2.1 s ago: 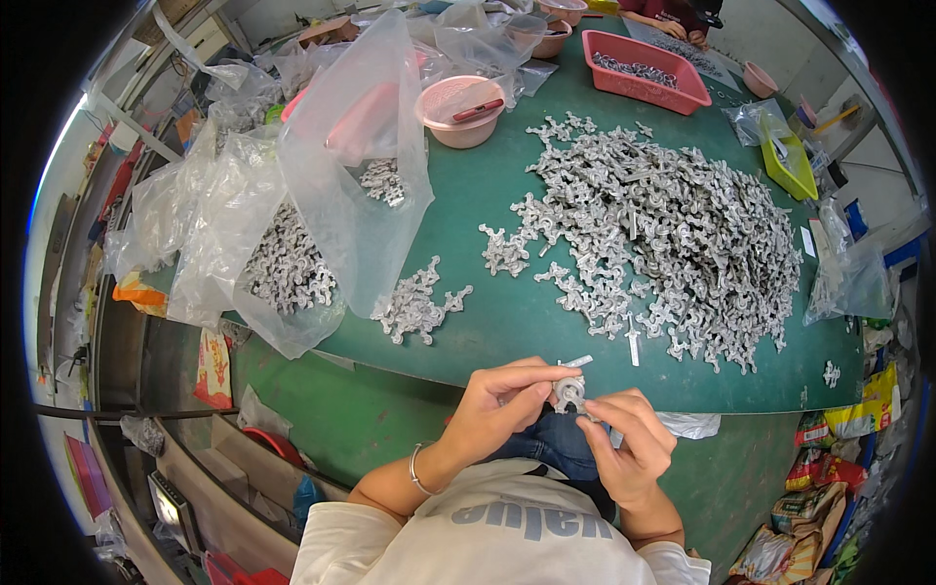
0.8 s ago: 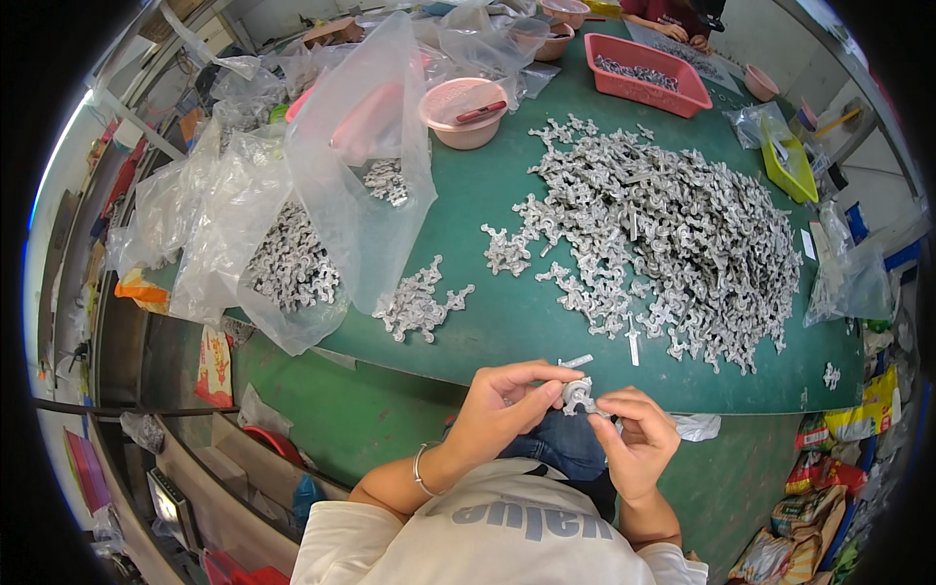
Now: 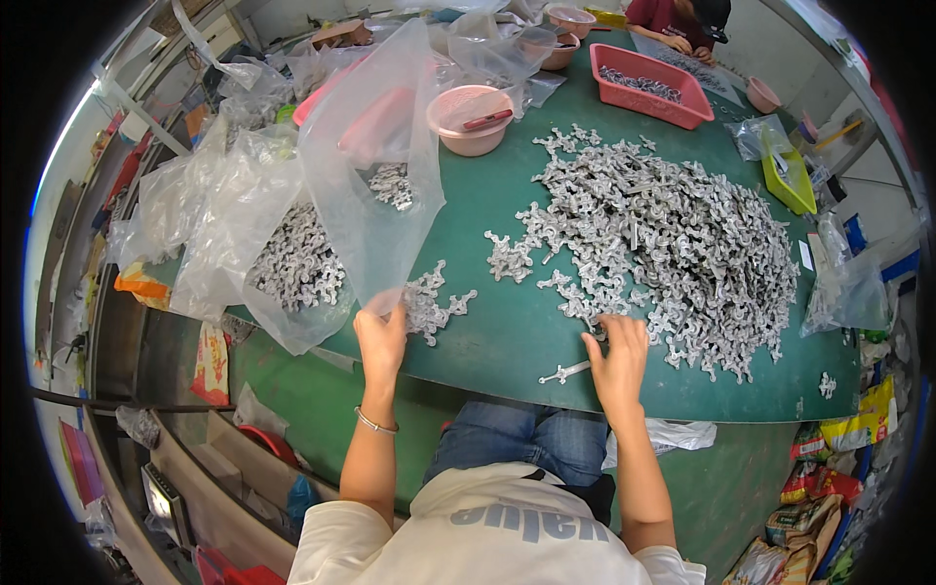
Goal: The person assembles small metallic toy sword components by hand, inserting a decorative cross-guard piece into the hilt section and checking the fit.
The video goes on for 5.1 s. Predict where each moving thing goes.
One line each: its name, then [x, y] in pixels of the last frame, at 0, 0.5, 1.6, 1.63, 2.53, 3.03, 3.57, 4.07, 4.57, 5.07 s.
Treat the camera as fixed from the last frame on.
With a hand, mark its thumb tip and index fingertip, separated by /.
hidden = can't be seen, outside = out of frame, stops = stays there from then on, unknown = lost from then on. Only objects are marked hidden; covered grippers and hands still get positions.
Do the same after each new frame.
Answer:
small silver toy sword: [600, 335] [594, 334] [784, 391] [790, 398] [892, 315] hidden hidden hidden hidden hidden
small silver toy sword: [566, 373] [566, 373] [566, 373] [566, 373] [566, 373] [566, 373] [662, 338] [682, 333] stops
left hand: [407, 298]/[407, 292] [497, 342]/[499, 323] [527, 368]/[530, 355] [528, 368]/[531, 355] [550, 374]/[551, 361] [563, 380]/[565, 367] [578, 392]/[582, 377] stops
right hand: [595, 336]/[603, 320] [616, 345]/[618, 338] [784, 406]/[778, 406] [786, 406]/[780, 406] [893, 326]/[891, 325] [706, 360]/[709, 357] [622, 361]/[634, 353] [652, 353]/[655, 351] [672, 321]/[687, 328] [675, 337]/[680, 333]

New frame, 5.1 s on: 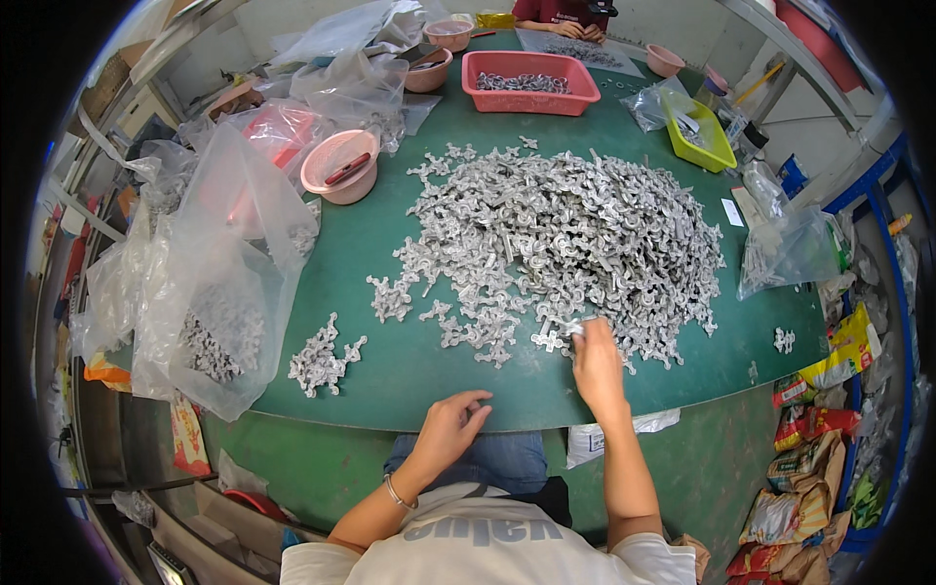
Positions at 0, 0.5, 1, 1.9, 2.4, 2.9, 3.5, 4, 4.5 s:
small silver toy sword: [541, 340] [544, 336] [573, 335] [625, 333] [844, 242] hidden hidden hidden hidden
silver ornate cross-guard: hidden hidden hidden hidden hidden hidden hidden [559, 353] [545, 395]
left hand: [487, 412]/[488, 397] [489, 411]/[490, 396] [493, 412]/[494, 396] [496, 411]/[499, 396] [497, 403]/[496, 390] [504, 406]/[513, 398] [483, 394]/[497, 386] [506, 390]/[514, 375] [532, 407]/[532, 385]
right hand: [579, 338]/[584, 332] [554, 346]/[566, 339] [577, 338]/[578, 331] [641, 328]/[633, 327] [841, 253]/[843, 252] [609, 318]/[615, 295] [543, 351]/[540, 339] [566, 345]/[568, 336] [562, 400]/[560, 373]

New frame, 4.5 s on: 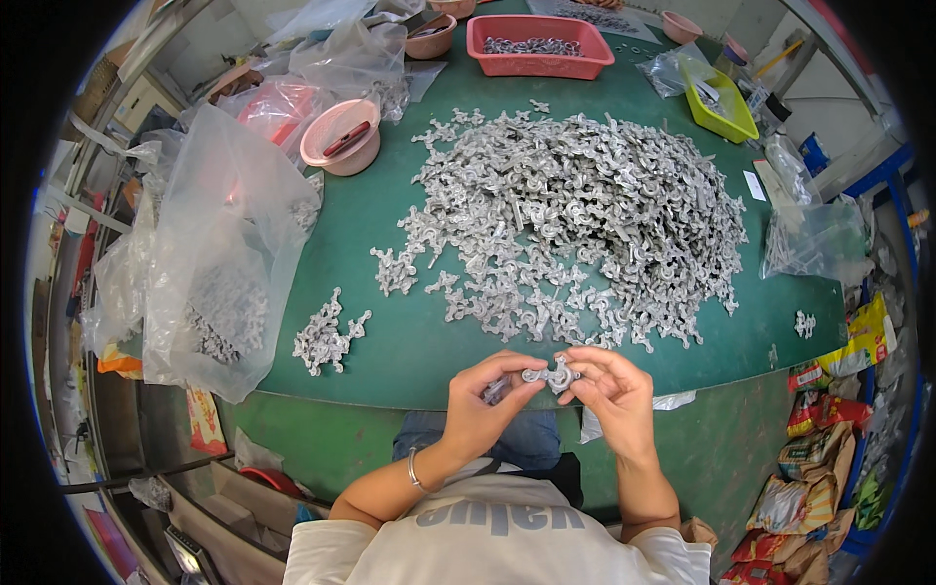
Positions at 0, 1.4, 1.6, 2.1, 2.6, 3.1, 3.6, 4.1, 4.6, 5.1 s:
silver ornate cross-guard: [494, 390] [513, 422] [516, 421] [516, 429] [520, 439] [522, 450] [529, 461] [535, 460] [521, 441] [507, 423]
silver ornate cross-guard: [554, 376] [577, 418] [572, 420] [572, 422] [579, 428] [587, 441] [593, 455] [588, 441] [323, 337] hidden
left hand: [540, 388]/[541, 365] [554, 414]/[556, 416] [551, 421]/[561, 418] [556, 437]/[563, 415] [562, 447]/[569, 406] [563, 466]/[572, 418] [574, 496]/[579, 433] [578, 476]/[582, 417] [325, 341]/[315, 323] [544, 422]/[551, 385]
right hand: [573, 381]/[570, 352] [593, 419]/[588, 406] [590, 423]/[589, 410] [592, 424]/[588, 409] [603, 424]/[593, 413] [613, 431]/[602, 423] [625, 439]/[610, 432] [610, 426]/[597, 421] [605, 356]/[612, 338] [578, 401]/[582, 384]

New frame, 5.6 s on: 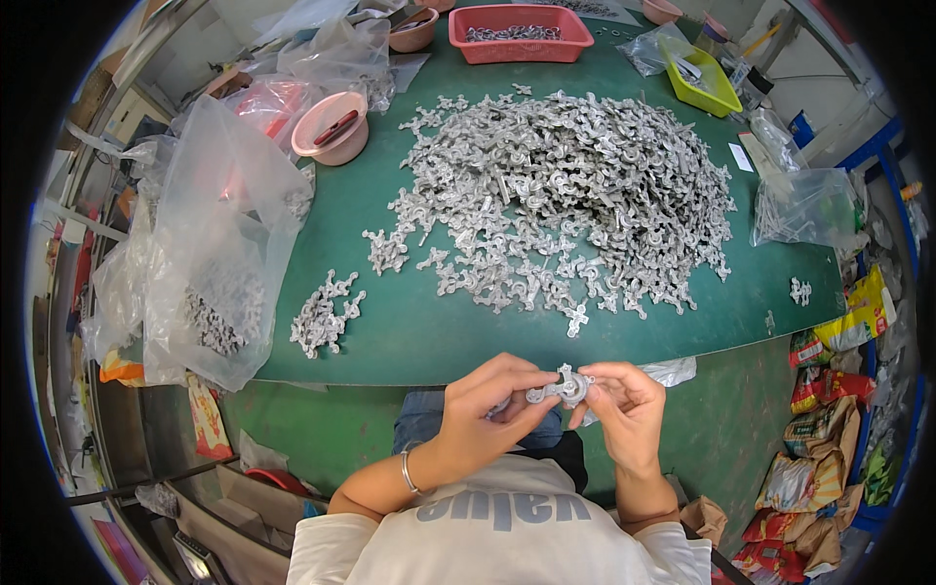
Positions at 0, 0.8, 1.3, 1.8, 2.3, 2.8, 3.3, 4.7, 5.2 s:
silver ornate cross-guard: [499, 407] [465, 366] [450, 346] [499, 379] [485, 389] [472, 389] [472, 391] [497, 387] [490, 393]
silver ornate cross-guard: [566, 386] [326, 315] hidden hidden hidden hidden hidden hidden hidden
silver ornate cross-guard: hidden hidden [590, 289] [565, 343] [567, 361] [556, 376] [554, 380] [547, 344] [551, 362]
left hand: [549, 402]/[553, 377] [339, 320]/[332, 306] [470, 331]/[470, 313] [541, 377]/[547, 352] [529, 386]/[537, 366] [514, 377]/[530, 373] [510, 377]/[524, 377] [544, 381]/[534, 328] [540, 405]/[538, 340]
right hand: [587, 388]/[579, 368] [558, 302]/[571, 281] [573, 286]/[584, 275] [568, 344]/[560, 310] [576, 381]/[569, 328] [581, 372]/[561, 363] [578, 369]/[557, 381] [565, 339]/[563, 326] [572, 363]/[560, 325]

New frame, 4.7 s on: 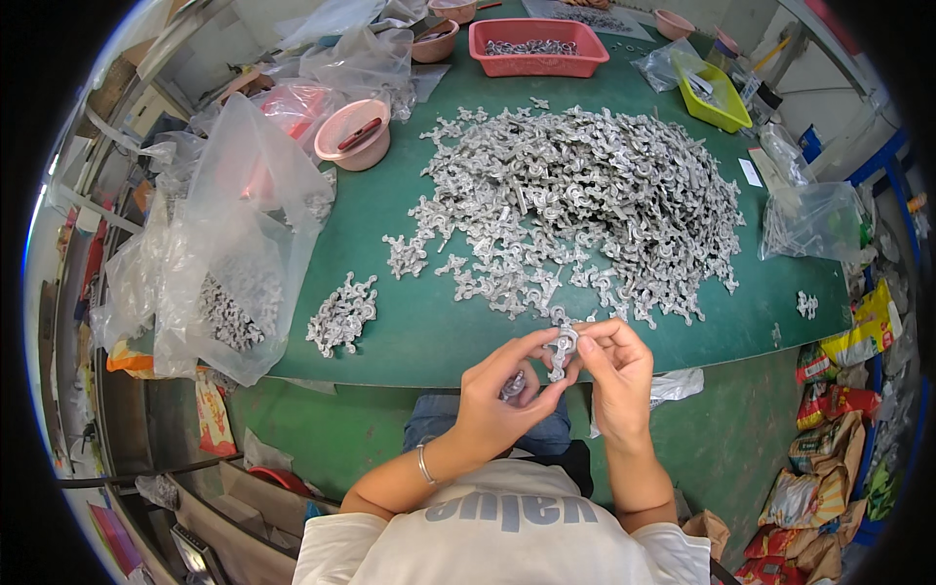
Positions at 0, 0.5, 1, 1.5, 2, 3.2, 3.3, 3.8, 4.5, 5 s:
silver ornate cross-guard: [512, 388] [505, 393] [505, 394] [507, 399] hidden [493, 394] [496, 396] [500, 386] [505, 375] [494, 381]
silver ornate cross-guard: [562, 347] [565, 363] [569, 367] [566, 372] hidden [380, 340] [380, 340] hidden hidden hidden
silver ornate cross-guard: hidden hidden hidden hidden hidden [552, 383] [553, 385] [407, 322] hidden hidden
silver ornate cross-guard: hidden hidden hidden hidden hidden hidden hidden hidden [548, 342] [554, 361]
left hand: [557, 384]/[549, 331] [552, 406]/[552, 343] [551, 407]/[552, 345] [554, 407]/[558, 354] [365, 326]/[360, 314] [547, 405]/[549, 363] [547, 405]/[551, 370] [394, 311]/[393, 319] [537, 357]/[541, 329] [534, 369]/[546, 365]
right hand: [578, 343]/[577, 331] [584, 365]/[574, 329] [583, 375]/[581, 339] [579, 379]/[582, 345] [574, 309]/[582, 287] [572, 388]/[580, 372] [573, 391]/[581, 374] [590, 304]/[593, 294] [568, 329]/[554, 331] [570, 360]/[564, 345]

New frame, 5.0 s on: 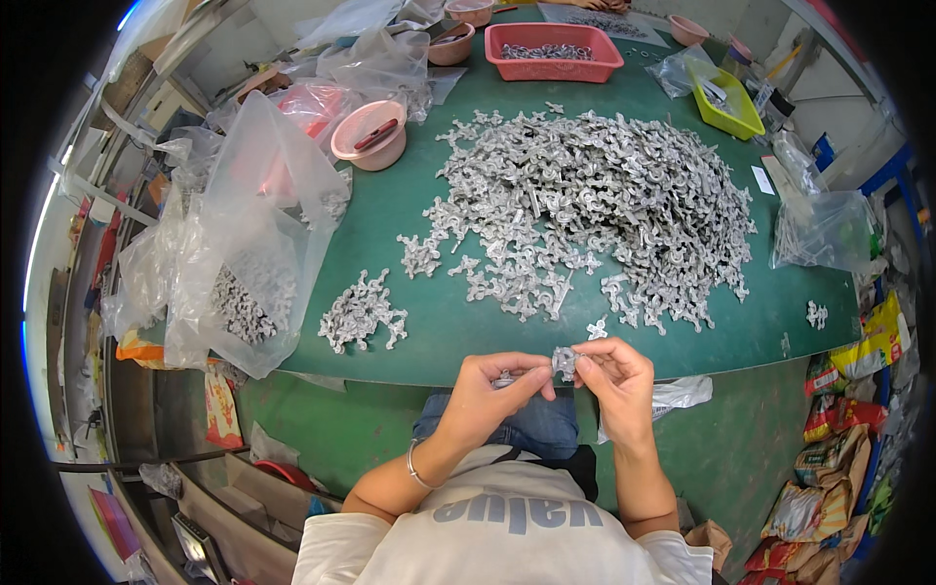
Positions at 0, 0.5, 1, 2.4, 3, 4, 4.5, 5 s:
silver ornate cross-guard: [503, 380] [508, 392] [504, 395] hidden [475, 362] [488, 376] [485, 373] [482, 370]
silver ornate cross-guard: [563, 363] [573, 378] [578, 384] hidden hidden hidden hidden hidden
silver ornate cross-guard: hidden hidden hidden hidden [544, 332] [546, 371] [361, 318] hidden
silver ornate cross-guard: [597, 331] [597, 331] [597, 331] [597, 331] [597, 331] [597, 331] [574, 337] [553, 342]
left hand: [543, 369]/[555, 366] [552, 391]/[559, 374] [543, 386]/[558, 393] [421, 323]/[427, 320] [514, 354]/[512, 315] [527, 359]/[529, 379] [371, 311]/[371, 324] [523, 365]/[524, 336]
right hand: [579, 362]/[574, 347] [593, 366]/[588, 360] [600, 362]/[597, 377] [561, 295]/[572, 290] [569, 339]/[569, 331] [580, 366]/[571, 370] [577, 321]/[585, 307] [578, 338]/[570, 340]

